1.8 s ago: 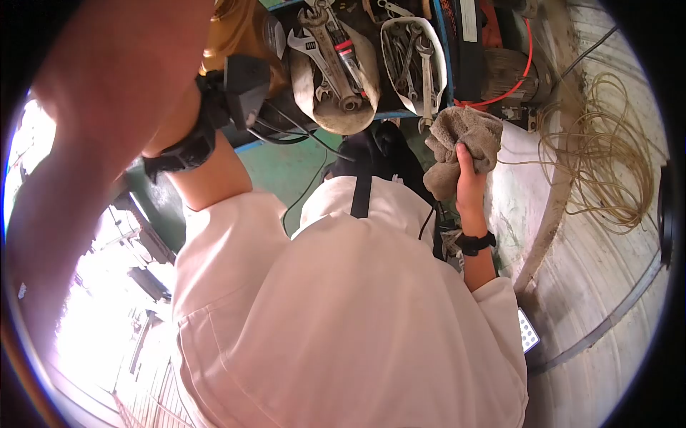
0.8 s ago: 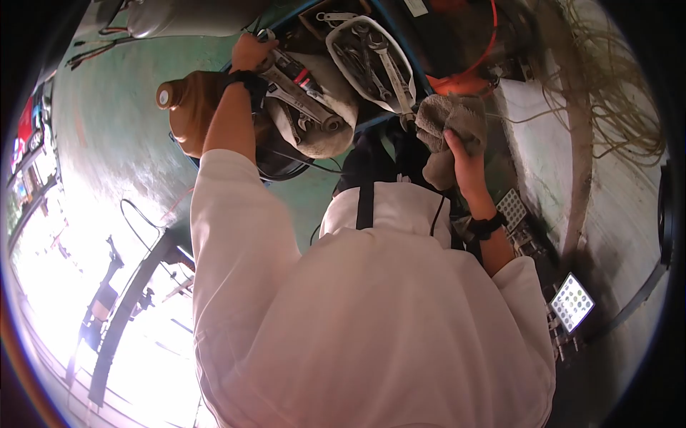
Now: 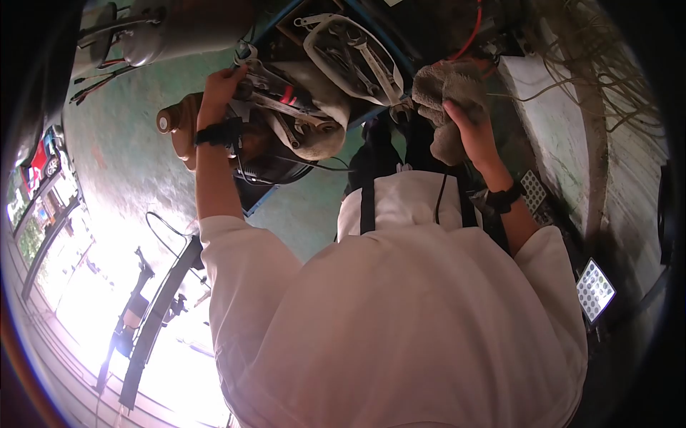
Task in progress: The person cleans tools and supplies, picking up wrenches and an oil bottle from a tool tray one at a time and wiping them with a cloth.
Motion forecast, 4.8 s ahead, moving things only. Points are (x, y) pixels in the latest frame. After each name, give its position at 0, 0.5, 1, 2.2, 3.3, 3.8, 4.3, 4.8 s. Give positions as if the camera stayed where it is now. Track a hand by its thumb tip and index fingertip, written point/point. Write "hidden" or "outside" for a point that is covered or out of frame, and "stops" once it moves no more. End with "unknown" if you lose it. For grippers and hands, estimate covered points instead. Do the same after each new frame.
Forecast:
grey-brown cloth: (448, 102) (447, 97) (456, 92) (456, 72) (441, 107) (350, 206) (306, 234) (305, 180)
large adjustable wrench: (281, 105) (271, 99) (274, 105) (245, 156) (389, 165) (359, 215) (361, 188) (343, 192)
left hand: (246, 67)/(241, 76) (250, 86)/(239, 88) (258, 100)/(245, 99) (181, 192)/(182, 191) (405, 226)/(397, 224) (366, 237)/(358, 232) (337, 255)/(333, 244) (320, 250)/(313, 241)
right hand: (449, 104)/(446, 95) (448, 100)/(444, 89) (457, 97)/(452, 83) (462, 75)/(456, 58) (427, 133)/(443, 89) (366, 200)/(343, 178) (317, 246)/(304, 228) (324, 196)/(316, 177)

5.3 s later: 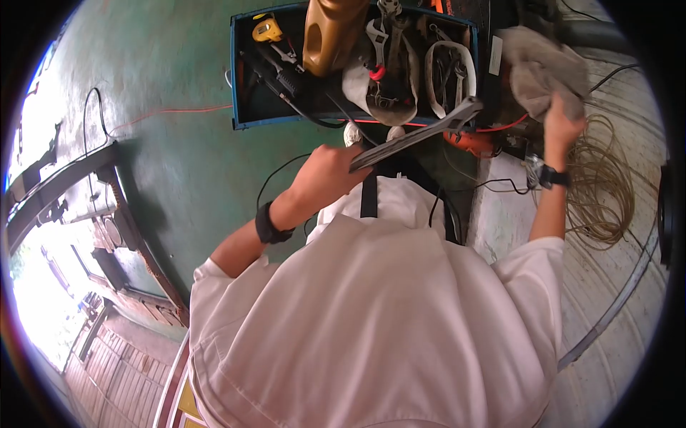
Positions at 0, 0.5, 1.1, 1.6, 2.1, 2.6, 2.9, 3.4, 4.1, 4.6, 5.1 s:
grey-brown cloth: (542, 73) (511, 95) (520, 72) (533, 96) (534, 109) (499, 99) (482, 103) (476, 99) (487, 143) (447, 150) (494, 130)
large adjustable wrench: (413, 137) (427, 134) (451, 128) (462, 117) (480, 111) (465, 77) (464, 87) (487, 86) (443, 135) (404, 155) (441, 164)
left hand: (367, 172)/(359, 167) (374, 174)/(363, 173) (403, 168)/(397, 166) (415, 174)/(412, 169) (438, 178)/(435, 171) (438, 158)/(436, 140) (434, 155)/(431, 134) (443, 150)/(431, 129) (437, 135)/(429, 123) (425, 164)/(425, 150) (426, 176)/(424, 159)
right hand: (552, 91)/(563, 89) (539, 109)/(516, 96) (561, 91)/(544, 73) (560, 91)/(542, 76) (574, 113)/(556, 95) (479, 107)/(478, 91) (478, 100)/(485, 90) (468, 106)/(472, 90) (499, 155)/(492, 127) (449, 170)/(463, 125) (490, 146)/(504, 131)

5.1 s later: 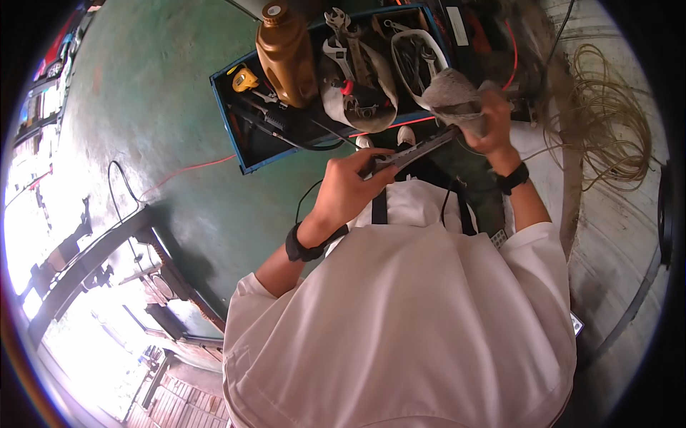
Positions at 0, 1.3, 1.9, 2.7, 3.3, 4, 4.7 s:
grey-brown cloth: (454, 102) (507, 112) (507, 114) (428, 91) (268, 102) (453, 41) (469, 64)
large adjustable wrench: (409, 155) (364, 75) (337, 35) stops
gold oil bottle: (285, 58) (285, 58) (285, 58) (254, 55) (244, 92) (316, 105) (312, 121)
left hand: (391, 172)/(388, 156) (345, 99)/(345, 106) (350, 108)/(344, 96) (245, 70)/(247, 72) (238, 139)/(236, 119) (292, 179)/(286, 166) (293, 189)/(283, 176)
right hand: (456, 119)/(465, 98) (518, 118)/(516, 108) (510, 120)/(509, 112) (440, 100)/(439, 90) (264, 142)/(268, 69) (433, 91)/(429, 66) (462, 115)/(443, 80)

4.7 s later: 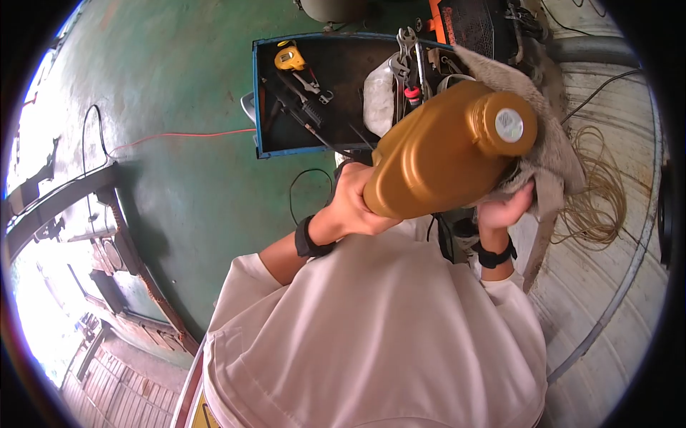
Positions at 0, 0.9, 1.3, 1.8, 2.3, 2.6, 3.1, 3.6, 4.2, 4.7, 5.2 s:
grey-brown cloth: (547, 150) (542, 97) (486, 150) (552, 101) (515, 137) (494, 130) (447, 103) (463, 153) (477, 131) (497, 124) (436, 122)
gold oil bottle: (445, 150) (387, 77) (375, 45) (409, 79) (391, 132) (381, 150) (418, 179) (399, 166) (397, 140) (397, 99) (309, 53)
left hand: (400, 204)/(398, 189) (358, 178)/(352, 188) (284, 104)/(285, 120) (307, 106)/(311, 118) (323, 90)/(327, 97) (326, 73)/(324, 82) (400, 100)/(384, 99) (375, 84)/(367, 86) (353, 68)/(346, 73) (347, 85)/(333, 84) (275, 73)/(256, 60)
right hand: (530, 183)/(522, 150) (531, 97)/(521, 83) (464, 164)/(465, 144) (552, 115)/(530, 95) (496, 179)/(495, 159) (488, 158)/(494, 132) (456, 140)/(439, 110) (467, 187)/(462, 150) (468, 153)/(463, 137) (478, 129)/(475, 116) (447, 121)/(450, 115)

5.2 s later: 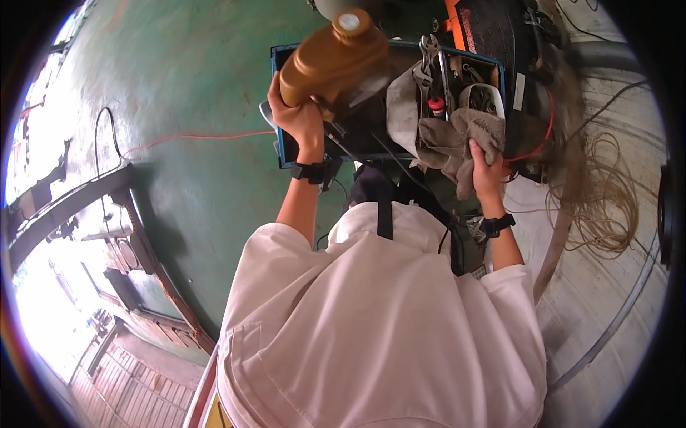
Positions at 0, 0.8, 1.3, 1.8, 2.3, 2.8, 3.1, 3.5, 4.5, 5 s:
grey-brown cloth: (463, 141) (459, 178) (425, 192) (338, 176) (277, 160) (306, 163) (281, 152) (268, 100) (267, 127) (272, 166)
gold oil bottle: (334, 66) (365, 69) (362, 81) stops
left hand: (300, 89)/(280, 75) (382, 99)/(341, 73) (411, 235)/(408, 185) (332, 195)/(332, 174) (274, 173)/(268, 162) (300, 181)/(296, 167) (276, 170)/(271, 159) (265, 104)/(261, 98) (266, 127)/(266, 117) (270, 167)/(268, 157)
right hand: (475, 142)/(476, 134) (459, 185)/(458, 177) (427, 192)/(434, 170) (348, 194)/(353, 163) (289, 174)/(281, 155) (318, 183)/(312, 165) (289, 176)/(282, 151) (275, 104)/(275, 91) (272, 136)/(278, 126) (275, 174)/(279, 166)

